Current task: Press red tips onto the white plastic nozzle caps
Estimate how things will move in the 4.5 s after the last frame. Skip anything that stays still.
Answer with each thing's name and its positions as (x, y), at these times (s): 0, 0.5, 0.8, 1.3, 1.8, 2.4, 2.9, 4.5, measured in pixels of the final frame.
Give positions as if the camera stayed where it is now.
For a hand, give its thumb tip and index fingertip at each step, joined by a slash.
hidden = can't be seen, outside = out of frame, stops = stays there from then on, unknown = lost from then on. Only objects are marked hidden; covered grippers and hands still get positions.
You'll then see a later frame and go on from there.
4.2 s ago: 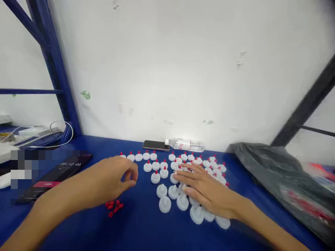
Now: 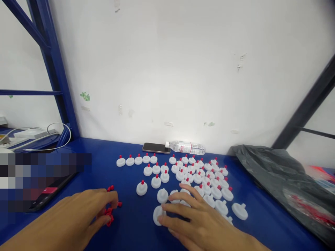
white plastic nozzle cap: (159, 215) (159, 215) (158, 215) (169, 216) (173, 216) (177, 215) (179, 211) (180, 215)
right hand: (172, 229)/(159, 221) (170, 239)/(154, 223) (170, 241)/(155, 221) (173, 232)/(165, 226) (178, 229)/(165, 227) (181, 226)/(176, 227) (185, 220)/(177, 216) (184, 222)/(173, 202)

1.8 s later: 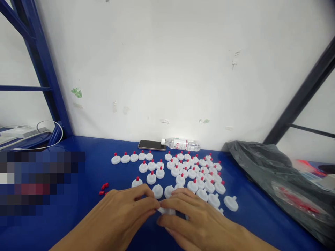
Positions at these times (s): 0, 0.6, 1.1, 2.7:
white plastic nozzle cap: (166, 211) (170, 210) (172, 206) (172, 209)
left hand: (147, 205)/(158, 215) (157, 202)/(162, 207) (146, 203)/(158, 213) (149, 212)/(156, 227)
right hand: (171, 222)/(159, 221) (174, 219)/(169, 220) (178, 213)/(170, 210) (177, 216)/(166, 197)

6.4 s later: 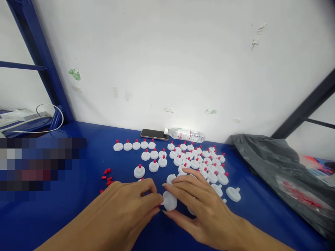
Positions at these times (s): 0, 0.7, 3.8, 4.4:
white plastic nozzle cap: (169, 201) (179, 208) (147, 178) (147, 178)
white plastic nozzle cap: (171, 180) (171, 180) (168, 194) (169, 207)
small red tip: (160, 205) hidden (148, 172) (148, 172)
small red tip: hidden hidden (131, 202) (162, 203)
left hand: (148, 204)/(158, 214) (147, 219)/(165, 209) (134, 202)/(145, 206) (156, 200)/(161, 210)
right hand: (168, 210)/(164, 190) (175, 226)/(175, 197) (171, 204)/(164, 200) (170, 218)/(159, 215)

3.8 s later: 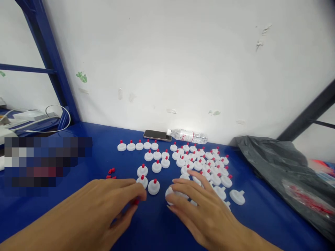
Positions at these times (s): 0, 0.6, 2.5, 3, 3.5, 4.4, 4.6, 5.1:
white plastic nozzle cap: (171, 195) (172, 208) (161, 181) stops
white plastic nozzle cap: hidden hidden hidden (183, 192) (172, 200) (172, 209) (173, 209) (176, 209)
small red tip: (136, 202) (166, 203) (163, 175) stops
small red tip: hidden hidden (123, 194) (125, 197) (136, 199) hidden hidden hidden
left hand: (138, 201)/(148, 205) (159, 200)/(164, 210) (114, 188)/(122, 190) (116, 192)/(117, 205) (130, 198)/(130, 211) (149, 207)/(166, 213) (153, 208)/(161, 218) (156, 213)/(165, 220)
right hand: (174, 205)/(167, 200) (173, 218)/(162, 215) (169, 212)/(165, 196) (184, 181)/(183, 185) (168, 209)/(167, 192) (170, 219)/(167, 201) (169, 220)/(170, 204) (172, 213)/(173, 207)

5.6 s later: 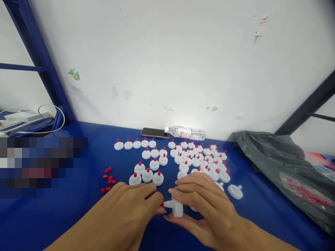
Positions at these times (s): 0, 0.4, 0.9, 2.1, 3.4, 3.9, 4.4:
white plastic nozzle cap: (176, 205) (177, 208) (174, 211) (173, 205) (167, 169) stops
white plastic nozzle cap: (182, 176) (182, 176) (182, 176) (182, 176) (182, 176) (177, 182) (177, 204)
small red tip: (162, 205) hidden hidden hidden (168, 163) stops
left hand: (151, 202)/(157, 218) (145, 209)/(156, 221) (145, 213)/(159, 216) (141, 203)/(163, 207) unknown
right hand: (173, 213)/(172, 198) (174, 217)/(172, 201) (173, 217)/(168, 198) (165, 217)/(169, 198) (180, 183)/(175, 181) (183, 181)/(180, 182) (169, 218)/(173, 203)

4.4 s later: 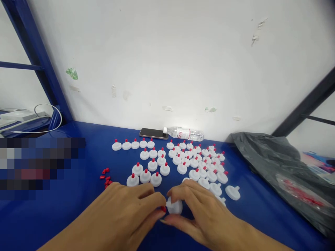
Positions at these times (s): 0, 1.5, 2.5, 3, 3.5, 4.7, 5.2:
white plastic nozzle cap: (174, 206) (178, 217) (173, 218) (168, 183) stops
white plastic nozzle cap: (186, 181) (186, 181) (186, 181) (186, 181) (186, 181) (159, 221) (166, 220)
small red tip: (163, 208) (178, 233) (168, 219) (169, 178) stops
small red tip: hidden hidden hidden hidden hidden (147, 211) (154, 201)
left hand: (156, 205)/(159, 214) (185, 249)/(192, 228) unknown
right hand: (167, 220)/(171, 205) (191, 231)/(181, 231) (164, 225)/(167, 219) (165, 226)/(174, 226) (168, 213)/(170, 205) (156, 244)/(160, 207) (162, 225)/(167, 213)

